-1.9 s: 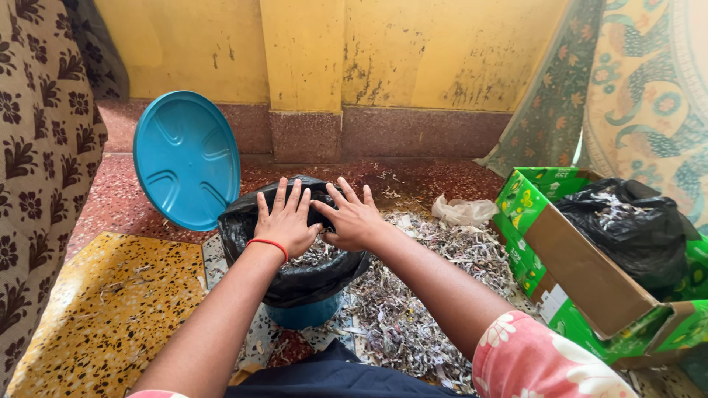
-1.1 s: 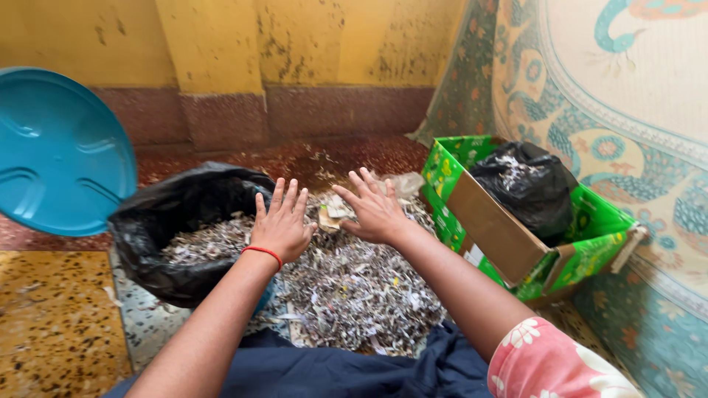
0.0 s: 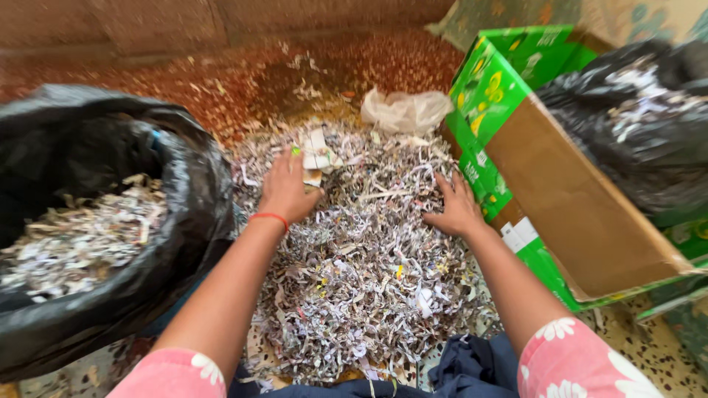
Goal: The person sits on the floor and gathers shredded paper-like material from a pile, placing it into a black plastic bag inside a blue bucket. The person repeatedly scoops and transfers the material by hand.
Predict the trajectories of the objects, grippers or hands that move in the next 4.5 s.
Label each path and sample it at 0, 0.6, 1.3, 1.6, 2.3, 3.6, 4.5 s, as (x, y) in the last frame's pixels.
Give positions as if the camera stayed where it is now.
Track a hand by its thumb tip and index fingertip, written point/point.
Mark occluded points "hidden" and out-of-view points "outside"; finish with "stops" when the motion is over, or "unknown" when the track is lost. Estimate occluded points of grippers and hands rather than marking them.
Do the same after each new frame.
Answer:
green, white and brown cardboard scrap: (314, 157) (358, 200) (342, 302) (346, 312) (413, 282) (373, 35) (373, 35)
pile of shredded paper: (365, 254) (364, 250) (371, 291) (357, 316) (357, 316) (353, 284) (349, 304)
left hand: (320, 192)/(299, 150) (365, 233)/(351, 208) (285, 288)/(304, 254) (289, 291)/(305, 249) (294, 292)/(289, 250) (290, 308)/(293, 280) (296, 280)/(297, 251)
right hand: (426, 220)/(439, 175) (402, 242)/(409, 223) (429, 256)/(441, 212) (377, 260)/(376, 233) (436, 250)/(442, 201) (368, 294)/(352, 279) (390, 256)/(389, 235)

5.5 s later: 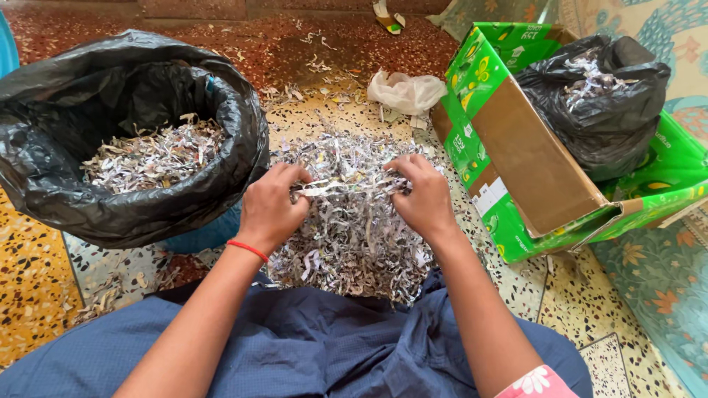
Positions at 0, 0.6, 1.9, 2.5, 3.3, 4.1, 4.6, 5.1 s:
handful of shredded paper: (350, 190) (348, 201) (344, 209) (354, 212) (389, 109) (280, 42) outside (6, 16)
left hand: (304, 195)/(307, 184) (333, 218)/(337, 187) (295, 206)/(309, 188) (305, 207)/(324, 196) (296, 90)/(338, 78) outside outside outside
right hand: (398, 191)/(388, 170) (351, 214)/(356, 176) (382, 219)/(368, 196) (403, 223)/(383, 204) (463, 96)/(432, 74) (397, 5)/outside outside outside

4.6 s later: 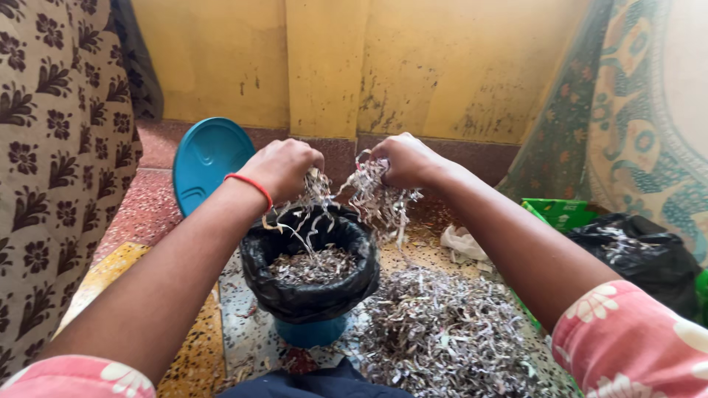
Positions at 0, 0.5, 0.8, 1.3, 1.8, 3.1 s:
handful of shredded paper: (354, 197) (319, 200) (314, 199) (309, 227) (310, 255) hidden
left hand: (299, 180)/(318, 172) (296, 187)/(310, 179) (301, 189)/(309, 179) (300, 213)/(301, 190) (306, 227)/(294, 206) (394, 219)/(380, 178)
right hand: (390, 176)/(367, 159) (345, 187)/(329, 173) (339, 184)/(325, 169) (317, 206)/(315, 187) (309, 216)/(311, 201) (408, 234)/(409, 195)

